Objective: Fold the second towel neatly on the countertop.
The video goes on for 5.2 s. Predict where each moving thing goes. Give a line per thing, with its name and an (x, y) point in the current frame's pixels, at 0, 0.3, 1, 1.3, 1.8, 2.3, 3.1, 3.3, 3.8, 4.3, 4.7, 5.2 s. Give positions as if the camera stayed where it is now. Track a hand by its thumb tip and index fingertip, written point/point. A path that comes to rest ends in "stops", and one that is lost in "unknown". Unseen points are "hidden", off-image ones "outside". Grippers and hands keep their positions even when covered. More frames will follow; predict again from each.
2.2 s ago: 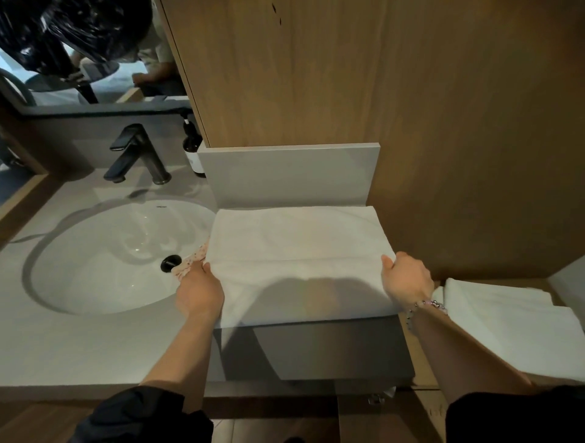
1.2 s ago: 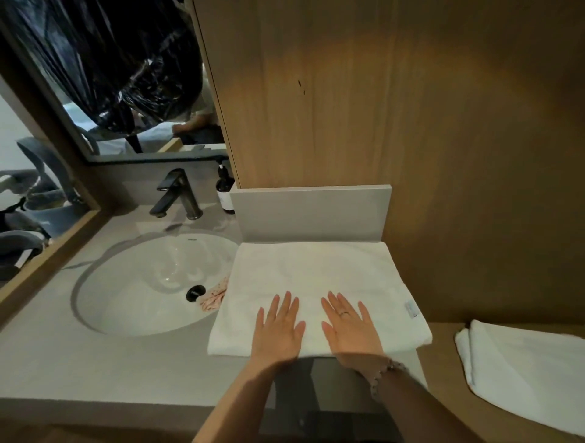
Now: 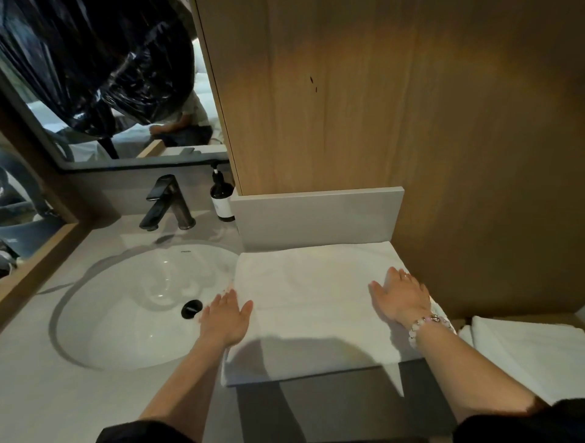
white towel: (327, 311) (324, 310) (328, 308) (328, 307) (328, 304) (333, 306) (342, 337) (341, 340) (337, 329) (330, 300) (333, 305) (335, 308)
left hand: (246, 300)/(228, 294) (239, 284)/(223, 277) (248, 265)/(253, 272) (246, 265)/(251, 276) (242, 261)/(246, 273) (232, 279)/(237, 275) (240, 350)/(248, 341) (238, 368)/(244, 372) (248, 347)/(239, 338) (234, 319)/(235, 303) (231, 323)/(235, 304) (237, 333)/(232, 313)
right hand: (374, 279)/(392, 270) (402, 266)/(411, 267) (394, 251)/(392, 253) (379, 247)/(390, 251) (396, 240)/(396, 246) (413, 249)/(413, 257) (453, 325)/(433, 308) (432, 321)/(430, 316) (413, 320)/(423, 307) (420, 298)/(411, 275) (425, 310)/(418, 287) (410, 320)/(414, 280)

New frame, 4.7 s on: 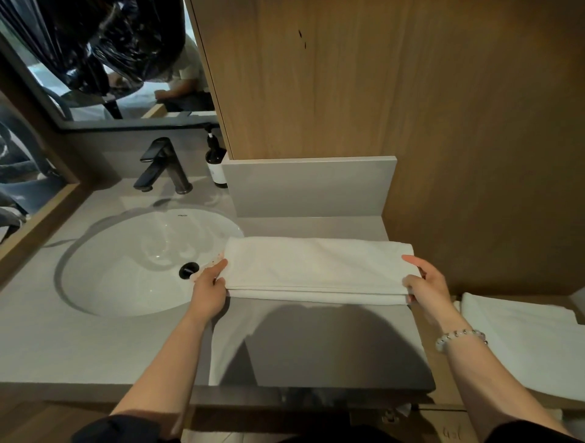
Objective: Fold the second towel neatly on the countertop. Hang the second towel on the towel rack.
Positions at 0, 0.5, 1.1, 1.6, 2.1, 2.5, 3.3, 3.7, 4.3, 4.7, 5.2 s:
white towel: (316, 269) (317, 272) (320, 274) (320, 274) (320, 274) (317, 273) (331, 266) (337, 282) (480, 318) outside hidden
left hand: (218, 281)/(224, 264) (223, 291)/(221, 273) (311, 267)/(304, 243) (278, 264)/(262, 241) (267, 264)/(235, 255) (303, 285)/(277, 293) (301, 254)/(282, 242) (298, 250)/(294, 236) (464, 261)/(480, 246) outside unknown
right hand: (405, 279)/(401, 257) (390, 288)/(399, 250) (315, 288)/(323, 267) (356, 262)/(375, 240) (345, 253)/(359, 230) (328, 255)/(329, 246) (342, 241)/(334, 226) (358, 250)/(342, 234) (553, 300)/(544, 276) outside unknown

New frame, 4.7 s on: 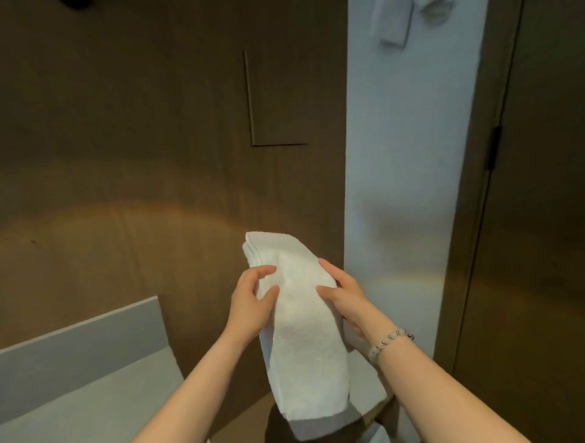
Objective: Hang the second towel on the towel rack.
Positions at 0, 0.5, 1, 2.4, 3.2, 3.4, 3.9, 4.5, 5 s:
white towel: (300, 320) (386, 211) (399, 101) outside outside outside outside outside outside
left hand: (278, 282)/(277, 266) (367, 185)/(371, 169) (387, 92)/(390, 77) outside outside outside outside outside outside
right hand: (316, 288)/(316, 261) (398, 189)/(396, 166) (411, 101)/(418, 70) outside outside outside outside outside outside

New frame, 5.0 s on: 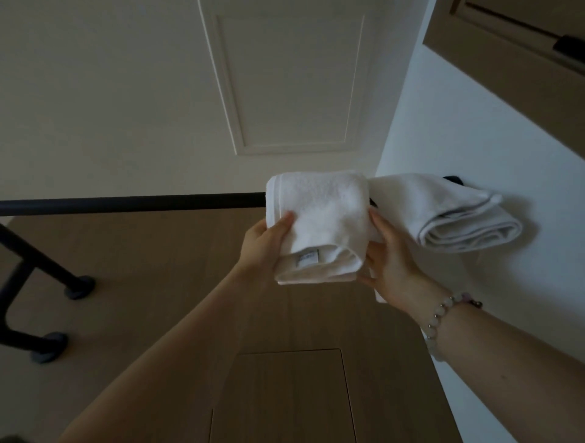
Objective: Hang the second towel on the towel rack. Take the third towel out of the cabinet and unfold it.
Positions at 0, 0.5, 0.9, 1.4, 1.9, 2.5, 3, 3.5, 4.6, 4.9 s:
white towel: (318, 219) (318, 215) (334, 223) (340, 228) (342, 226) (338, 230) hidden hidden hidden hidden
left hand: (292, 210)/(296, 223) (294, 208)/(293, 214) (325, 216)/(323, 230) (326, 233)/(320, 243) (324, 231)/(316, 236) (346, 344)/(320, 326) outside unknown
right hand: (363, 206)/(338, 220) (330, 202)/(327, 219) (357, 223)/(352, 230) (358, 237)/(361, 241) (365, 239)/(372, 245) (344, 351)/(377, 324) outside unknown

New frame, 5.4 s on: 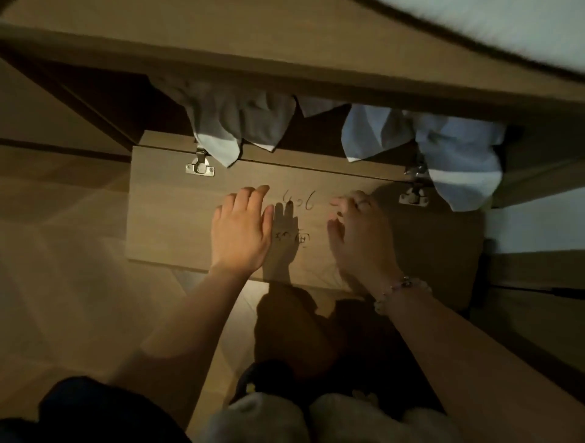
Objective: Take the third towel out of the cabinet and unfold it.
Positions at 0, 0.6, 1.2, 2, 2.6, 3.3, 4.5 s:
crumpled white towel: (233, 117) (233, 117) (233, 117) (245, 125) (259, 177) (276, 185) hidden
left hand: (268, 205)/(262, 190) (258, 173)/(249, 160) (259, 165)/(244, 154) (258, 177)/(249, 169) (304, 257)/(301, 262) (288, 192)/(245, 171) (131, 92)/(183, 101)
right hand: (330, 213)/(330, 199) (318, 187)/(317, 175) (314, 196)/(313, 180) (311, 195)/(309, 177) (304, 207)/(303, 168) (329, 195)/(327, 187) (194, 12)/(282, 53)

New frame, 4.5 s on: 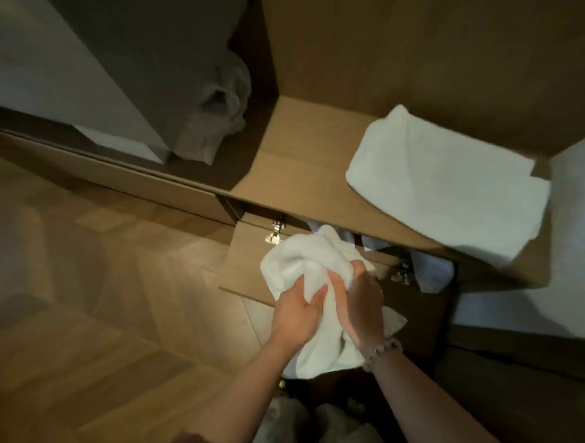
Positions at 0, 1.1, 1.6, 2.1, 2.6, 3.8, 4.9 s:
crumpled white towel: (320, 297) hidden outside outside outside outside outside

